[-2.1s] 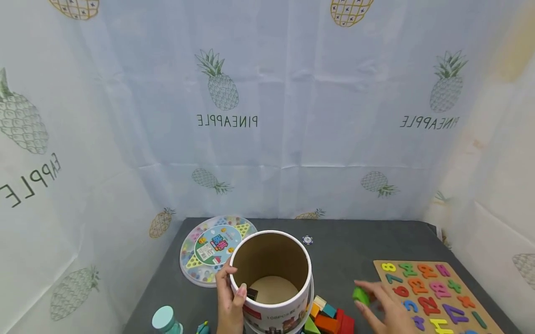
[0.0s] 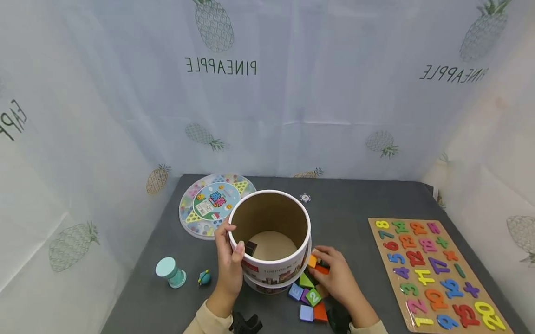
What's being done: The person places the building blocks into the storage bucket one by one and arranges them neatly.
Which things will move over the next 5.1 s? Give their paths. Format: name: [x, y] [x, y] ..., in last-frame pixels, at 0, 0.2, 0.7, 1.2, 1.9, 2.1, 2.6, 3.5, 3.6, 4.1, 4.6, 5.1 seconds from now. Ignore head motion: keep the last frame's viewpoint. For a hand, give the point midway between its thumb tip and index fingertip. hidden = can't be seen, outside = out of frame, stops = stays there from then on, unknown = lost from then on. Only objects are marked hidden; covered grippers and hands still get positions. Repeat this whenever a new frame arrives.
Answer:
white storage bucket: [270, 240] [270, 237] [266, 237] [258, 233] [257, 236] stops
yellow-orange cube: [313, 262] [324, 244] [243, 239] stops
pale wooden printed cube: [317, 255] [317, 255] [314, 250] [312, 246] [314, 243] [305, 223] [249, 257] stops
light blue cube: [296, 291] [296, 291] [296, 291] [296, 291] [296, 291] [296, 291] [296, 291] [312, 272] [317, 246] hidden hidden hidden
left hand: [236, 239] [236, 238] [232, 239] [228, 242] stops
right hand: [311, 265] [322, 246] [294, 227] [309, 255] [308, 241] [302, 226] [302, 251] [309, 272] [313, 251] [272, 238] [302, 303] [301, 318]

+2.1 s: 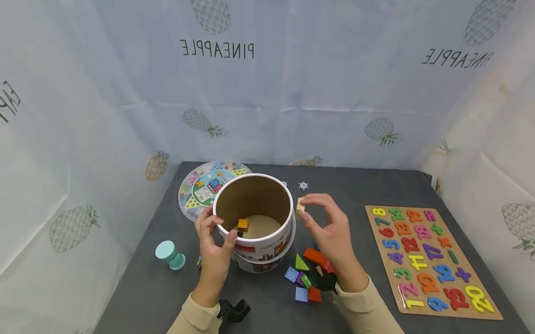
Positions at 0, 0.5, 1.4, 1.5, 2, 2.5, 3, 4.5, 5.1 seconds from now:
pale wooden printed cube: [301, 206] [244, 233] stops
light blue cube: [292, 275] [292, 275] [308, 257] [314, 232] hidden hidden hidden hidden hidden
orange-red triangular block: [314, 294] [314, 294] [314, 294] [314, 294] [314, 294] [314, 294] [314, 294] [317, 291] [304, 271]
right hand: [299, 212] [299, 237] [306, 257] [310, 237] [270, 224] [298, 286] [297, 300] [309, 301] [297, 276]

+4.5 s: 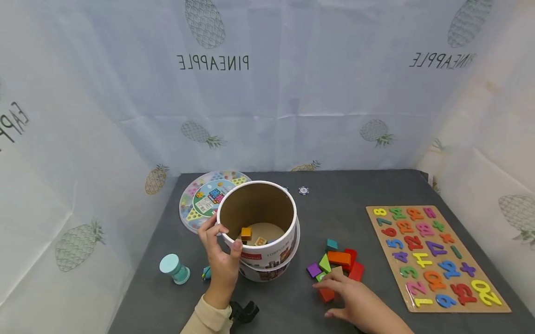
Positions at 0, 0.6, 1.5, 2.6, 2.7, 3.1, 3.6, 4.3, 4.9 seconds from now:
orange-red triangular block: [326, 294] [313, 274] [255, 228] stops
green number cube: [321, 276] [321, 276] [321, 276] [309, 226] [296, 215] [282, 226] [263, 241] stops
purple cube: [313, 270] [313, 270] [313, 270] [313, 270] [313, 270] [313, 270] [310, 265] [304, 209] [275, 231]
right hand: [319, 305] [305, 280] [309, 254] [306, 237] [293, 222] [284, 225] [308, 283] [303, 213] [312, 236]

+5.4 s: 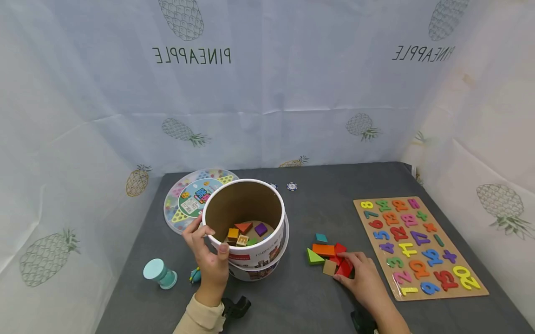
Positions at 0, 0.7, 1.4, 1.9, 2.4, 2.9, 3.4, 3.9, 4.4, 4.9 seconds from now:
red rectangular block: [344, 269] [306, 212] [255, 238] stops
teal triangular block: [321, 238] [321, 238] [321, 238] [322, 243] [323, 240] [298, 216] hidden hidden hidden hidden
red arch block: [339, 253] hidden hidden hidden hidden hidden hidden [334, 255] [329, 263] [312, 229]
right hand: [337, 269] [301, 223] [310, 237] [322, 251] [323, 243] [300, 219] [297, 231] [333, 269] [330, 267] [311, 234]

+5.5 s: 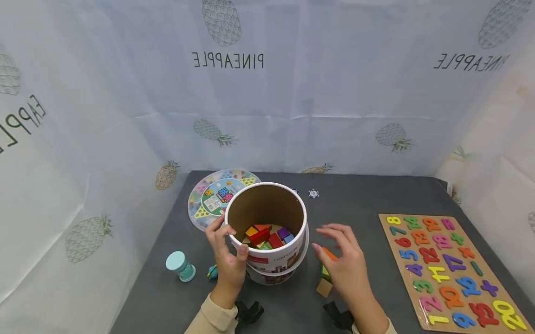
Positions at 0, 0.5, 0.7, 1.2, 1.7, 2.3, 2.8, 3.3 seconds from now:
tan wooden cube: [324, 288] [324, 288] [324, 287] [324, 286] [272, 230] [267, 246] stops
green triangular block: [325, 272] [325, 272] [325, 272] [325, 272] [325, 270] [325, 268] [326, 259] hidden
right hand: [314, 245] [318, 296] [322, 301] [319, 288] [278, 232] [322, 268] [324, 258] unknown

